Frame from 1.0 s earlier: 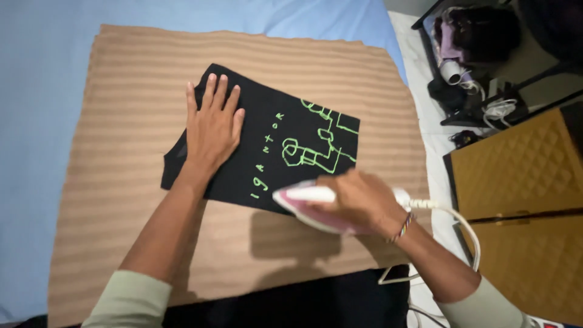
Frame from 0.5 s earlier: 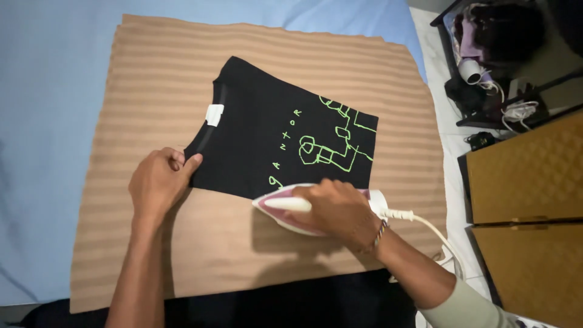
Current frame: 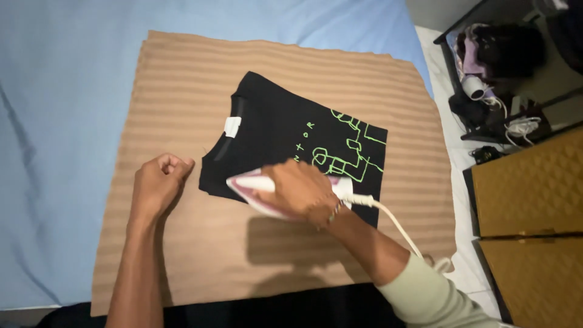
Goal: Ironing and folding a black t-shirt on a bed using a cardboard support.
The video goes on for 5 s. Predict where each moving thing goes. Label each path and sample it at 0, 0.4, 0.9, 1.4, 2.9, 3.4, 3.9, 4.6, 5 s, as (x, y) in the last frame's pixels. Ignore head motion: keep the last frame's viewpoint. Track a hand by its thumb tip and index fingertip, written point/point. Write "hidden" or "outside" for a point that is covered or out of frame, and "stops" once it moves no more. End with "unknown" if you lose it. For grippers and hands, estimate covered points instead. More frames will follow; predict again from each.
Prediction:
pink and white clothes iron: (285, 193) (260, 178) (326, 150) (333, 100) (367, 146) (365, 175) (370, 205) (396, 166) (467, 193)
left hand: (191, 161)/(184, 175) (161, 154)/(163, 165) (228, 144)/(209, 129) (253, 160)/(222, 132) (253, 166)/(234, 141) (268, 165)/(262, 142) (268, 166)/(263, 143) (345, 186)/(346, 176) (384, 223)/(381, 191)
right hand: (255, 193)/(264, 179) (228, 172)/(240, 162) (303, 148)/(312, 135) (313, 92)/(326, 81) (347, 134)/(358, 123) (348, 163)/(358, 155) (350, 204)/(352, 190) (380, 138)/(390, 134) (459, 166)/(470, 173)

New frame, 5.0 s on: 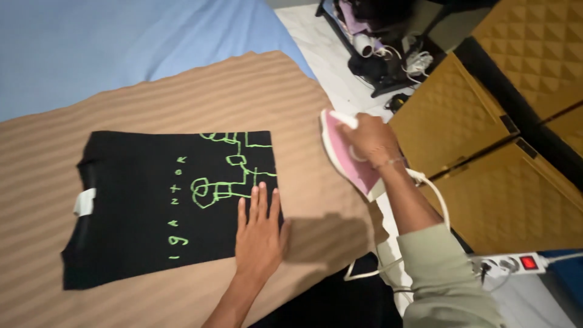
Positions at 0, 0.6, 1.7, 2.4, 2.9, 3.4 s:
pink and white clothes iron: (352, 153) (377, 156) (356, 179) hidden hidden hidden
black t-shirt with green print: (173, 202) (173, 202) (163, 214) (69, 289) outside outside
left hand: (289, 220)/(273, 191) (325, 247)/(316, 215) (223, 241)/(224, 250) outside outside outside
right hand: (336, 131)/(352, 131) (385, 161)/(383, 161) (211, 159)/(218, 140) (122, 148)/(116, 159) outside outside

